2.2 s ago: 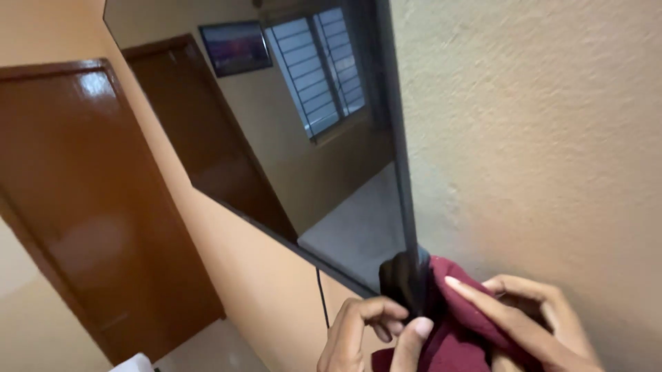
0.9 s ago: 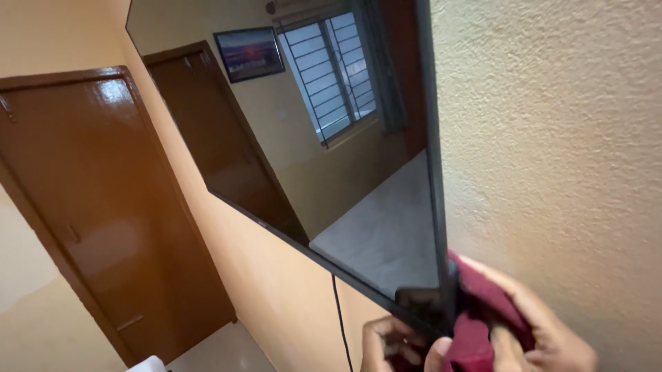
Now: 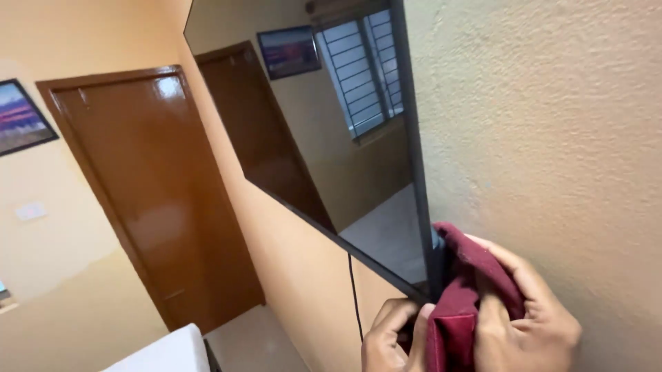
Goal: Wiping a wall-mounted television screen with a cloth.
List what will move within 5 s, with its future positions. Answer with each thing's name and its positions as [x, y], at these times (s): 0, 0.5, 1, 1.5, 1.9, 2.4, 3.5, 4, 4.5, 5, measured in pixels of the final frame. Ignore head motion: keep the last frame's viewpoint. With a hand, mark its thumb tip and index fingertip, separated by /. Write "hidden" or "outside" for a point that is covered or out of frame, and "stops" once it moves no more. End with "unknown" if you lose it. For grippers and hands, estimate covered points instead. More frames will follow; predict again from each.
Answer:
maroon cloth: [463, 295] [475, 305] [482, 304] [466, 317] [464, 314] [452, 301] [435, 317] [432, 303] [424, 320] [437, 331]
left hand: [424, 308]/[421, 307] [434, 314]/[439, 324] [432, 326]/[432, 340] [428, 305]/[424, 313] [420, 317]/[415, 324] [409, 320]/[400, 323] [396, 314]/[389, 319] unknown
right hand: [491, 289]/[470, 242] [502, 298]/[489, 253] [495, 304]/[490, 263] [481, 276]/[470, 247] [481, 284]/[467, 249] [466, 277]/[457, 245] [445, 300]/[438, 269] [444, 284]/[440, 251] [449, 295]/[442, 264] [410, 339]/[419, 290]

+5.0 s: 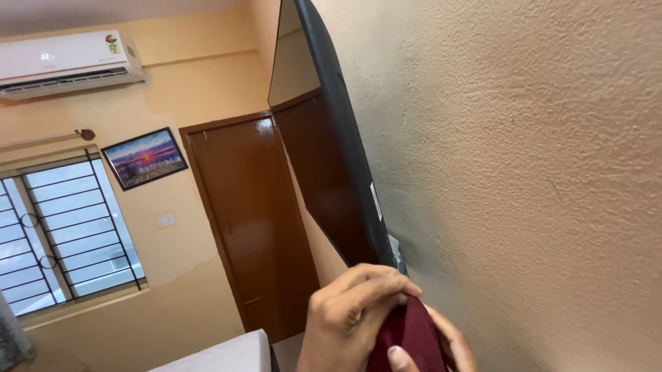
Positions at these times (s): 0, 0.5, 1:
maroon cloth: [412, 336] [426, 320] [437, 312]
left hand: [400, 294]/[413, 286] [415, 268]/[432, 264] [427, 274]/[417, 246]
right hand: [401, 346]/[422, 306] [426, 316]/[459, 278] [430, 306]/[470, 288]

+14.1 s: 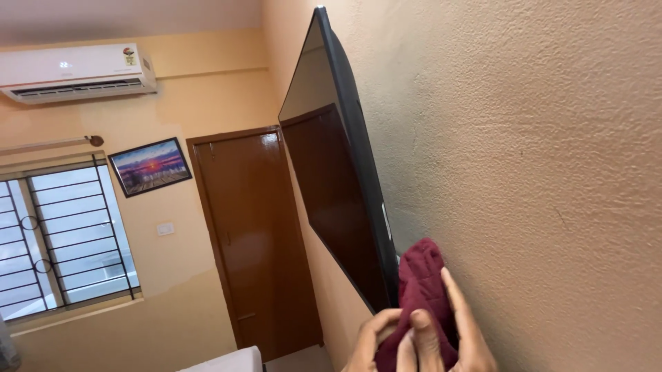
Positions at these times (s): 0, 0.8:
left hand: [408, 329]/[392, 306] [391, 344]/[372, 313]
right hand: [431, 311]/[448, 273] [427, 306]/[431, 266]

